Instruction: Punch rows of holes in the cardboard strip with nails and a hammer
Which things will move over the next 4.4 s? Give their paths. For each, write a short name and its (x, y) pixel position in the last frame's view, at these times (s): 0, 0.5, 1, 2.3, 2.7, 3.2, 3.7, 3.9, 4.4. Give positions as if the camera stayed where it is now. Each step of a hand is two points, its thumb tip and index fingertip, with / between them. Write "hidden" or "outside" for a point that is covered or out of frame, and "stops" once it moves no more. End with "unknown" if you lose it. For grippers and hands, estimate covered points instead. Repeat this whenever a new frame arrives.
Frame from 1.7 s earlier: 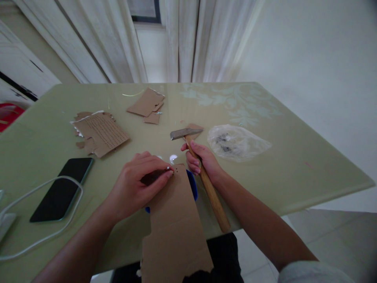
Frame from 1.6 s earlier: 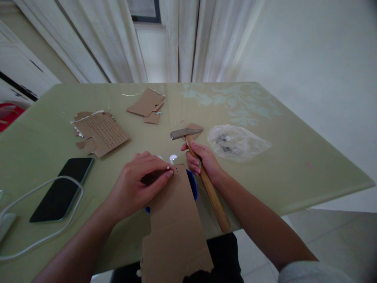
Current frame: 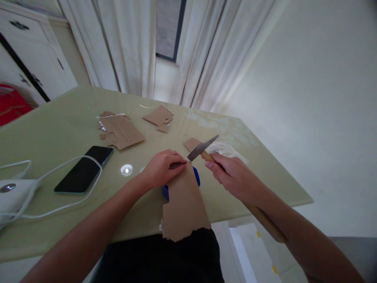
wooden-handled hammer: (227, 177) (234, 173) (226, 176) (218, 168) (206, 164) (208, 168) (204, 169) (202, 171) (203, 168)
left hand: (186, 165)/(187, 167) (185, 166)/(188, 167) (184, 166)/(187, 168) (184, 156)/(182, 154) (154, 150)/(151, 146) (153, 149)/(149, 144) (154, 151)/(150, 146) (153, 152)/(148, 147) (159, 152)/(156, 154)
right hand: (206, 161)/(215, 173) (208, 158)/(213, 167) (202, 164)/(210, 173) (201, 153)/(203, 164) (201, 143)/(193, 149) (201, 146)/(192, 153) (195, 149)/(189, 155) (190, 153)/(190, 154) (194, 152)/(195, 154)

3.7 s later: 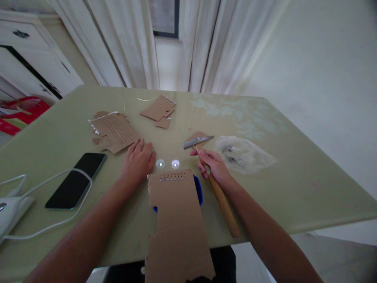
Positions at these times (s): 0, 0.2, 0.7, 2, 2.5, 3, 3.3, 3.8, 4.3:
small metal nail: hidden hidden hidden hidden hidden hidden (164, 148) (184, 174) (182, 173)
left hand: (153, 153)/(150, 145) (152, 153)/(148, 147) (157, 153)/(157, 155) (157, 153)/(158, 154) (156, 154)/(162, 152) (156, 153)/(158, 155) (160, 149)/(161, 148) (179, 172)/(181, 173) (177, 171)/(180, 172)
right hand: (197, 150)/(191, 157) (193, 155)/(194, 154) (200, 150)/(202, 151) unknown

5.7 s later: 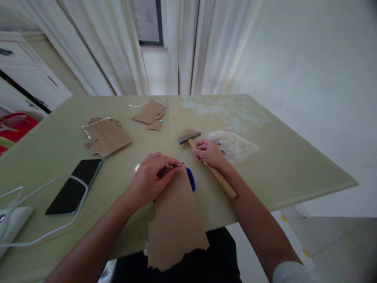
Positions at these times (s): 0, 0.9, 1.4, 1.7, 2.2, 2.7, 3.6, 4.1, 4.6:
wooden-handled hammer: (207, 163) (239, 164) (233, 172) (225, 171) (228, 175) (232, 170) (214, 155) (203, 153) (206, 156)
left hand: (176, 167)/(179, 167) (179, 166)/(182, 168) (181, 163)/(184, 164) (181, 164)/(185, 165) (180, 165)/(183, 166) (182, 169)/(182, 164) (177, 167)/(176, 161) (169, 161)/(170, 163) (163, 162)/(164, 161)
right hand: (193, 151)/(193, 148) (222, 152)/(216, 131) (220, 161)/(212, 141) (213, 165)/(205, 148) (215, 168)/(205, 151) (220, 163)/(212, 143) (201, 147)/(201, 135) (194, 148)/(193, 140) (197, 148)/(196, 144)

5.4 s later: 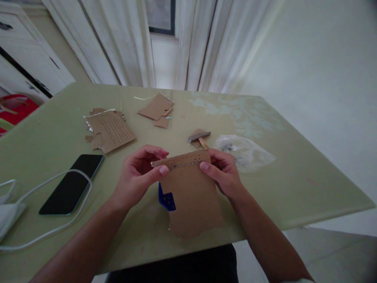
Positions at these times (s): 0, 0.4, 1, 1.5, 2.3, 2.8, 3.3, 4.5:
long cardboard strip with punched holes: (191, 193) (195, 198) (200, 208) (212, 209) (205, 196) (212, 201) (216, 212) (207, 214)
left hand: (169, 167)/(165, 158) (177, 174)/(171, 173) (155, 159)/(170, 170) (174, 173)/(172, 174) (175, 163)/(173, 166) (172, 166)/(174, 172) (170, 168)/(171, 181) (169, 168)/(175, 174)
right hand: (201, 165)/(196, 162) (195, 169)/(197, 172) (200, 159)/(200, 163) (206, 148)/(198, 146) (192, 175)/(187, 152) (190, 177)/(182, 152) (190, 180)/(181, 156) (192, 178)/(179, 160)

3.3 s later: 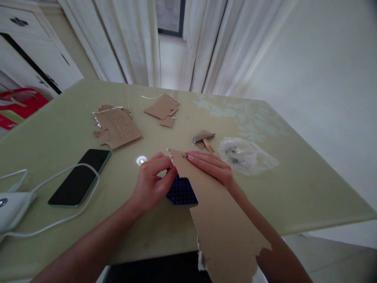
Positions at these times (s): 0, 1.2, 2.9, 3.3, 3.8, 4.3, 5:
long cardboard strip with punched holes: (219, 212) (212, 214) (202, 194) (198, 188) (199, 197) (202, 223) (207, 221)
left hand: (176, 166)/(177, 179) (175, 166)/(181, 173) unknown
right hand: (196, 178)/(189, 155) (198, 177)/(187, 159) (208, 166)/(205, 152) (203, 165)/(202, 148) (205, 167)/(203, 150) (205, 179)/(198, 165) (205, 184)/(198, 168)

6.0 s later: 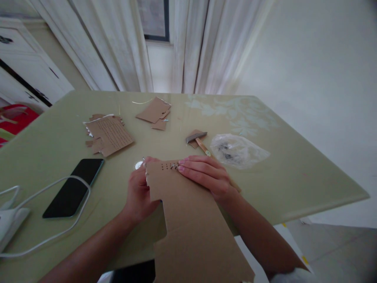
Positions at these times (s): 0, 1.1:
left hand: (168, 176)/(159, 192) (169, 170)/(173, 170)
right hand: (193, 180)/(178, 168) (187, 179)/(172, 174)

